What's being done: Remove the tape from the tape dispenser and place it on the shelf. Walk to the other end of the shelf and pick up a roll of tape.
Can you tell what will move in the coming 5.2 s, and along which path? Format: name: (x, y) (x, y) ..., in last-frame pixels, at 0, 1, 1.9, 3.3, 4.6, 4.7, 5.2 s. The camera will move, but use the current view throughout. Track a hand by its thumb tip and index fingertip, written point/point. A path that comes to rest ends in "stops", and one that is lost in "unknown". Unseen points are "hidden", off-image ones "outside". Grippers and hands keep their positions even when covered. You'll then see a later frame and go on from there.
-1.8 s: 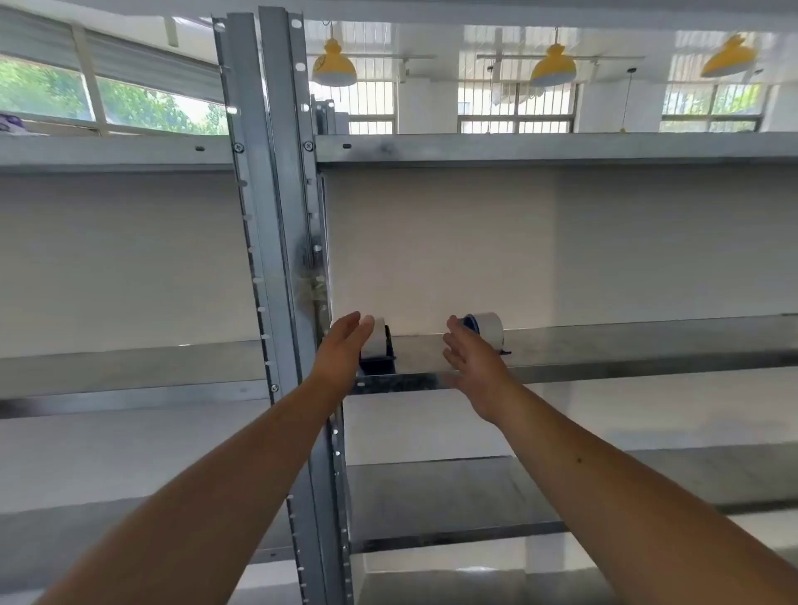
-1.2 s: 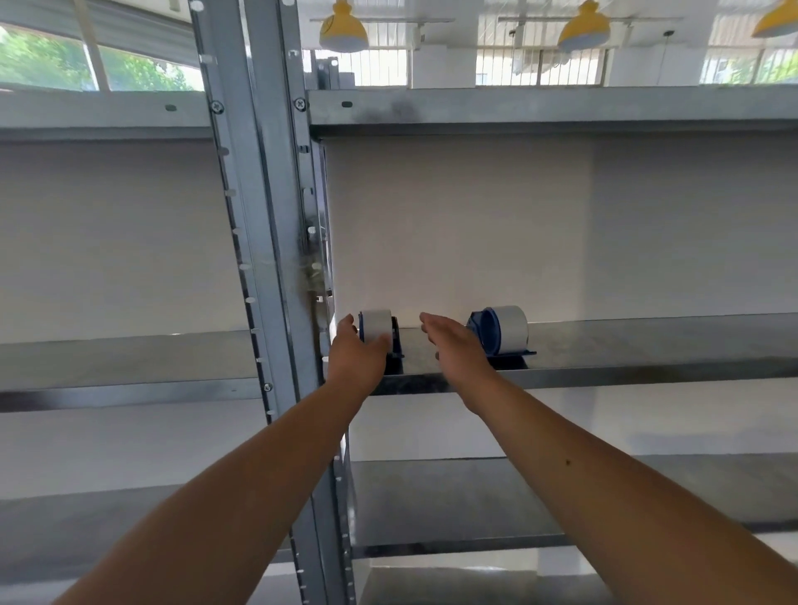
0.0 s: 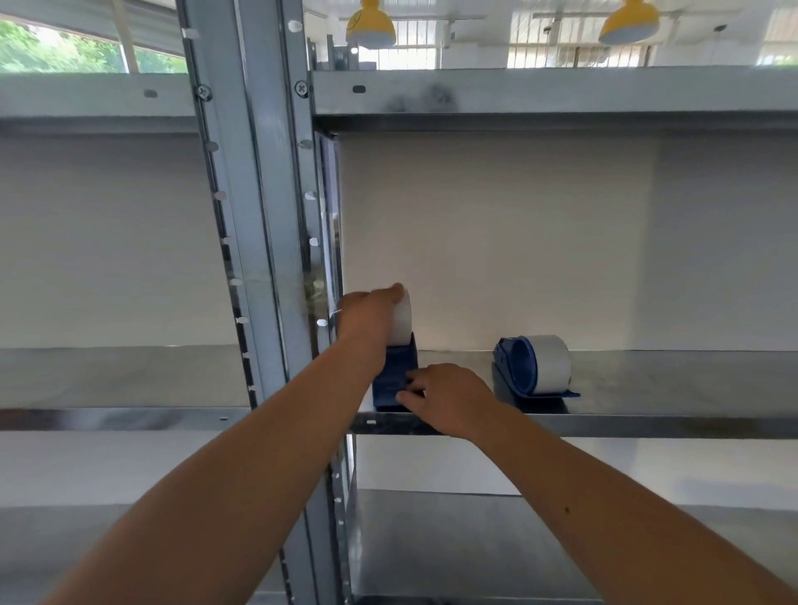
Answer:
blue tape dispenser: (397, 368) (397, 373) (398, 362) (390, 333) hidden hidden hidden
white tape roll: (399, 318) (408, 318) (446, 367) (466, 384) hidden hidden hidden
left hand: (399, 282)/(384, 300) (381, 281)/(386, 309) (383, 280)/(380, 315) (518, 276)/(502, 248) unknown
right hand: (397, 391)/(406, 381) (425, 332)/(423, 343) (469, 380)/(465, 384) (545, 284)/(551, 265) unknown

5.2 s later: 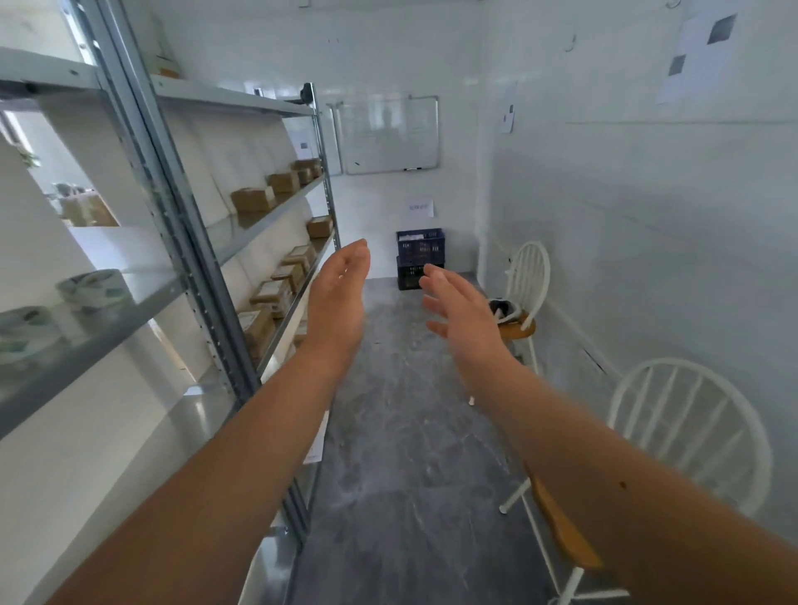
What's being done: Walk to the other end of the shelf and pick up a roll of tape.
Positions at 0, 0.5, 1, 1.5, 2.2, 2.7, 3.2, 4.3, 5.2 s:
clear tape roll with green print: (22, 334) (22, 334) (22, 334) (22, 334) (22, 321) (20, 297) (28, 296) hidden hidden
left hand: (369, 246)/(371, 239) (341, 209)/(336, 207) (204, 231)/(208, 224) (30, 261)/(30, 262) (50, 300)/(42, 300) (27, 262)/(40, 284) (14, 246)/(27, 271) unknown
right hand: (433, 270)/(423, 263) (382, 217)/(369, 220) (268, 221)/(246, 226) (131, 242)/(113, 251) (98, 239)/(70, 248) (93, 240)/(74, 255) (56, 229)/(31, 270) unknown

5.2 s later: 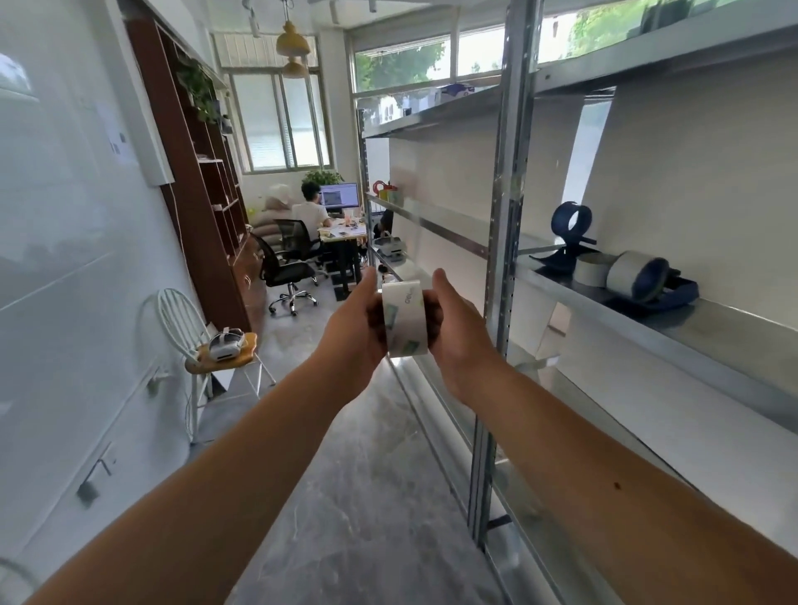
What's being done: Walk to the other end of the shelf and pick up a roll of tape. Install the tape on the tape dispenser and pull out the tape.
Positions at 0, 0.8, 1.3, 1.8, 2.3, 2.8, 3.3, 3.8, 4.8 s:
blue tape dispenser: (567, 240) (567, 240) (567, 240) (571, 253) (572, 268) (569, 270) (561, 256) (567, 168) (576, 156)
clear tape roll with green print: (404, 318) (443, 234) (536, 225) (581, 221) (574, 223) (573, 223) (563, 210) (542, 193) (535, 190)
left hand: (371, 273)/(407, 299) (446, 210)/(449, 226) (541, 209)/(535, 223) (565, 197)/(566, 188) (571, 209)/(582, 204) (571, 194)/(576, 204) (570, 173)/(567, 196) (531, 182)/(537, 198) (542, 194)/(534, 196)
right hand: (438, 274)/(406, 297) (451, 217)/(449, 222) (545, 213)/(549, 215) (593, 209)/(586, 212) (583, 210)/(582, 212) (572, 208)/(585, 207) (551, 214)/(589, 192) (543, 191)/(553, 181) (547, 177)/(545, 171)

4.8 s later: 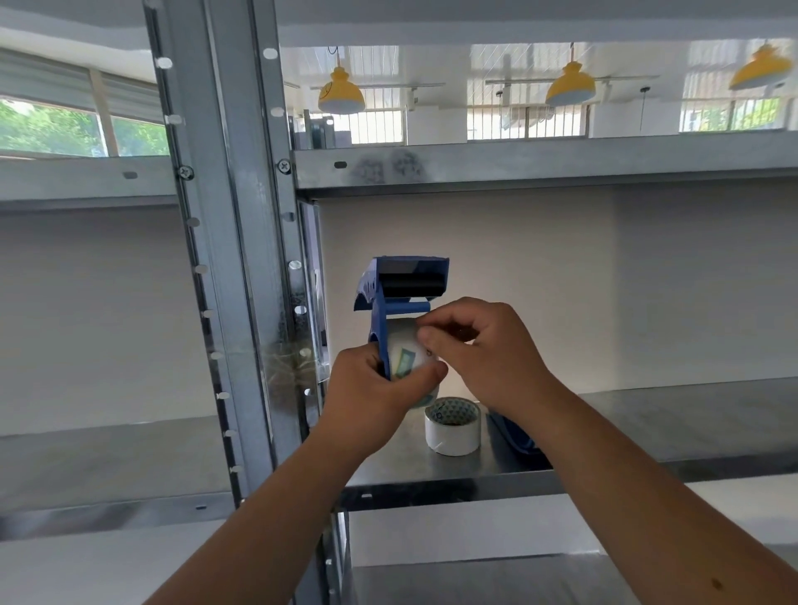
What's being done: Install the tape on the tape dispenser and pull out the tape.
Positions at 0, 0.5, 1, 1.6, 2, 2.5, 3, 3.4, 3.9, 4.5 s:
blue tape dispenser: (399, 289) (391, 297) (401, 299) (423, 330) (429, 349) (413, 313) (394, 394) (382, 412) (387, 434) (398, 451)
clear tape roll with green print: (410, 358) (405, 361) (412, 362) (422, 389) (417, 405) (398, 349) (389, 359) (392, 390) (391, 406) (394, 416)
left hand: (437, 362)/(431, 371) (434, 358)/(427, 356) (438, 365)/(416, 377) (435, 421)/(430, 403) (414, 434)/(430, 409) (396, 347)/(424, 332) (384, 320)/(392, 356) (382, 354)/(387, 378) (380, 378)/(386, 399) (381, 392)/(387, 417)
right hand: (425, 332)/(414, 323) (433, 326)/(418, 308) (436, 319)/(429, 324) (449, 257)/(438, 265) (463, 290)/(452, 294) (438, 325)/(420, 329) (405, 365)/(384, 370) (388, 379)/(373, 386) (399, 383)/(395, 422) (411, 389)/(418, 429)

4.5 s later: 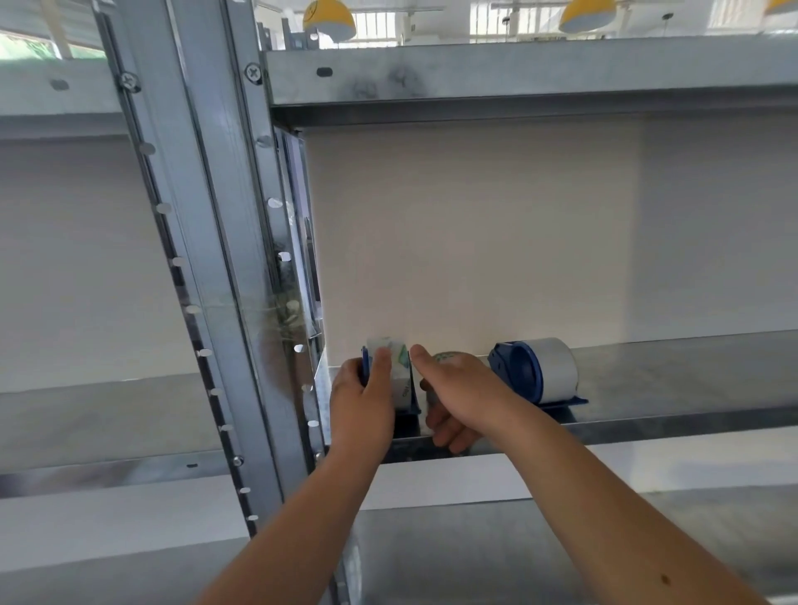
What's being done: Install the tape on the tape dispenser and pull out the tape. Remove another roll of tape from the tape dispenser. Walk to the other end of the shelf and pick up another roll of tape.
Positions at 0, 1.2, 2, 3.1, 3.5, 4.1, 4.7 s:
blue tape dispenser: (397, 405) (389, 387) stops
blue tape dispenser: (520, 373) (530, 375) (554, 365) (570, 362) (545, 358) (550, 357) (559, 329)
white tape roll: (551, 369) (549, 360) (564, 360) (563, 294) (599, 342) (602, 361) (660, 359)
left hand: (379, 346)/(385, 373) (527, 370)/(524, 355) (536, 360)/(535, 388) (530, 258)/(537, 293) (519, 274)/(513, 297) (521, 278)/(496, 335) (668, 315)/(637, 307)
right hand: (411, 344)/(417, 384) (551, 364)/(554, 355) (563, 373)/(565, 396) (562, 296)/(564, 293) (603, 345)/(589, 335) (596, 354)/(582, 350) (704, 323)/(690, 303)

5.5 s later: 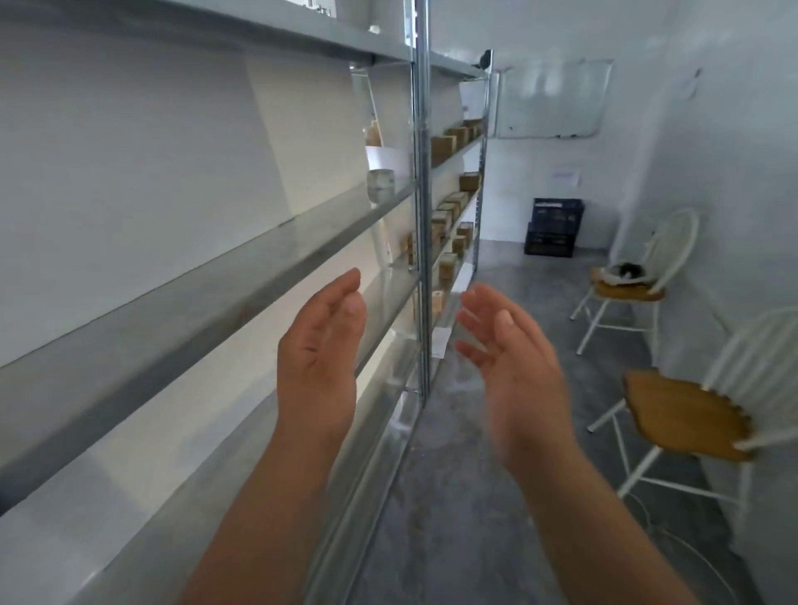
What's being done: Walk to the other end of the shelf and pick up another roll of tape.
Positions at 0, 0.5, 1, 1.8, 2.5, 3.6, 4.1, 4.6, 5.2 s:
clear tape roll with green print: (380, 183) (380, 183) (380, 183) (380, 183) (380, 183) (381, 176) (387, 166) (400, 171) (429, 194)
left hand: (350, 297)/(359, 273) (503, 241)/(498, 230) (484, 188)/(486, 180) (529, 168)/(530, 163) (445, 157)/(440, 155) (393, 172)/(389, 173) (394, 148)/(395, 160) (413, 144)/(405, 156) (452, 160)/(433, 174)
right hand: (496, 320)/(475, 292) (621, 261)/(599, 243) (562, 207)/(546, 201) (571, 172)/(561, 166) (487, 154)/(474, 155) (410, 150)/(408, 148) (410, 145)/(408, 150) (406, 145)/(405, 158) (429, 155)/(439, 172)

